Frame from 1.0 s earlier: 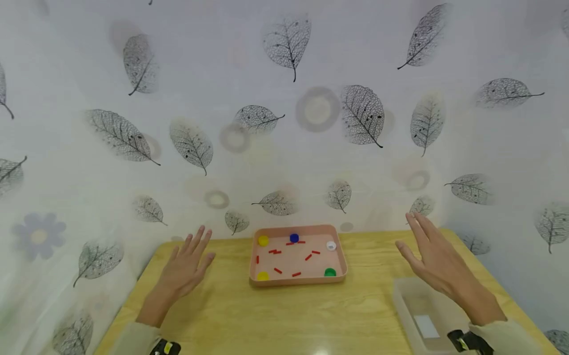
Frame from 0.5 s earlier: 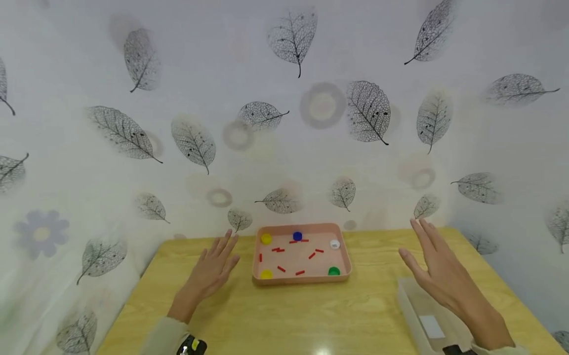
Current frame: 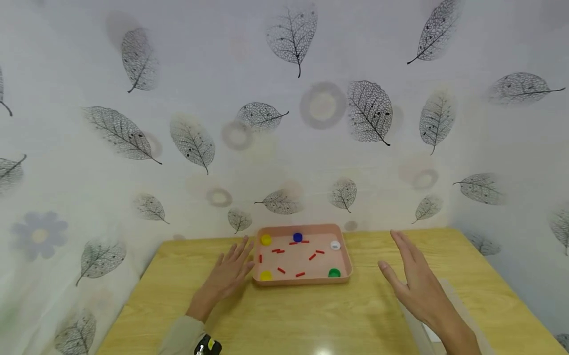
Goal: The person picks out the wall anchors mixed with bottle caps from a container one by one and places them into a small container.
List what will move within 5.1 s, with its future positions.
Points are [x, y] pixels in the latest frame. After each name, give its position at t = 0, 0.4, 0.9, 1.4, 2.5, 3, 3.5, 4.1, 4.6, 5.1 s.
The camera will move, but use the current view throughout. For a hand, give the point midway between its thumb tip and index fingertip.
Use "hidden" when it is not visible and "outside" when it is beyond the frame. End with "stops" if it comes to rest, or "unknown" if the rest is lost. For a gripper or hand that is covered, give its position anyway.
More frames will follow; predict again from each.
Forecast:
pink plastic tray: [301, 255] [301, 255] [301, 256] [300, 266] [301, 295] [304, 302] stops
red wall anchor: [300, 274] [300, 274] [300, 274] [300, 274] [300, 274] [300, 274] [300, 274] [298, 330] [298, 330] [301, 319]
left hand: [253, 253] [257, 254] [256, 256] [256, 267] [254, 298] [254, 305] [254, 296] unknown
right hand: [386, 245] [371, 252] [344, 252] [329, 257] [311, 295] [308, 320] [306, 328] [306, 331] [308, 331] [308, 323]

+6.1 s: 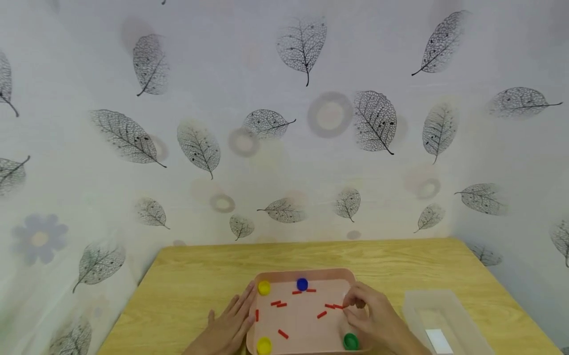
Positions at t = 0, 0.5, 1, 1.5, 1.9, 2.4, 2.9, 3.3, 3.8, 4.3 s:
red wall anchor: [339, 307] [358, 294] [388, 299] [413, 303] [422, 306] [430, 314] [423, 324] hidden hidden hidden
right hand: [344, 311] [364, 299] [394, 305] [419, 309] [429, 313] [437, 320] [436, 320] [435, 320] [424, 309] [403, 296]

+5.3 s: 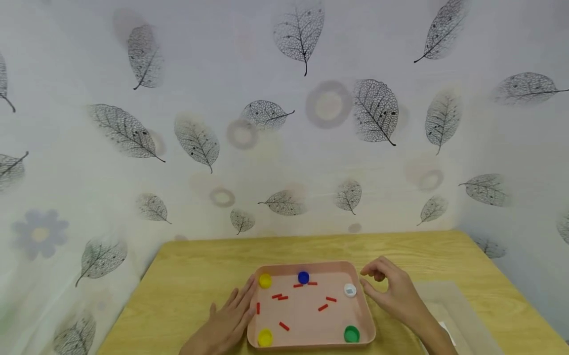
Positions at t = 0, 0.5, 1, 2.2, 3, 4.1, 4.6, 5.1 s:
red wall anchor: [332, 299] [332, 299] [332, 299] [331, 299] [329, 296] [354, 298] [369, 299] [393, 300]
right hand: [362, 280] [344, 287] [337, 295] [335, 303] [333, 299] [357, 304] [374, 305] [395, 307]

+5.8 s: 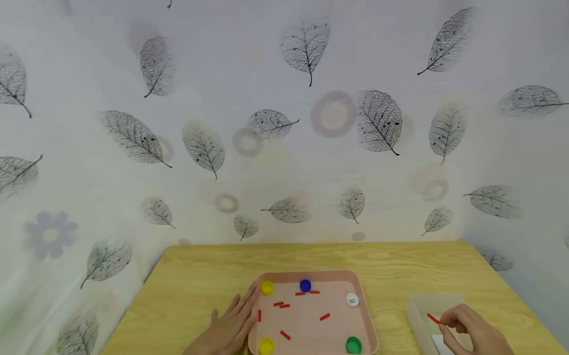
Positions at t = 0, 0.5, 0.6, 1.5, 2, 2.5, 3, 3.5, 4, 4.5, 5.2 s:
red wall anchor: [433, 319] [447, 325] [447, 326] [433, 336] stops
right hand: [440, 327] [453, 334] [454, 335] [454, 338] [445, 334] [428, 327] [397, 312] [372, 303] [349, 306] [337, 309] [331, 309]

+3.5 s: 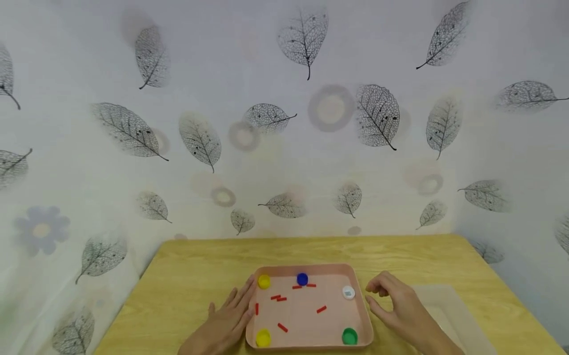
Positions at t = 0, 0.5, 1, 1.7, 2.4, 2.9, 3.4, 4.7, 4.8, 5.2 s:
red wall anchor: [321, 309] [321, 309] [321, 309] [321, 309] [322, 309] [321, 309] [325, 305] [347, 299] [349, 297] [359, 293]
right hand: [368, 296] [345, 299] [333, 302] [328, 302] [325, 308] [323, 311] [327, 308] [352, 304] [353, 303] [362, 300]

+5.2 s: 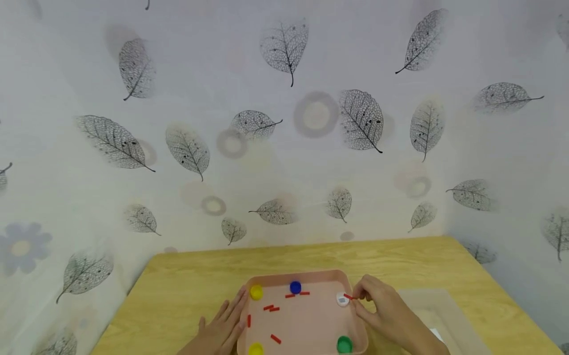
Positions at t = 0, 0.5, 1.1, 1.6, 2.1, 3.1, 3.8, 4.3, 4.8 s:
red wall anchor: [349, 297] [367, 298] [394, 302] [415, 308] [424, 311] [428, 327] [428, 327] [428, 327] hidden
right hand: [353, 304] [372, 304] [400, 310] [423, 317] [434, 320] [439, 324] [426, 322] [399, 316] [377, 314]

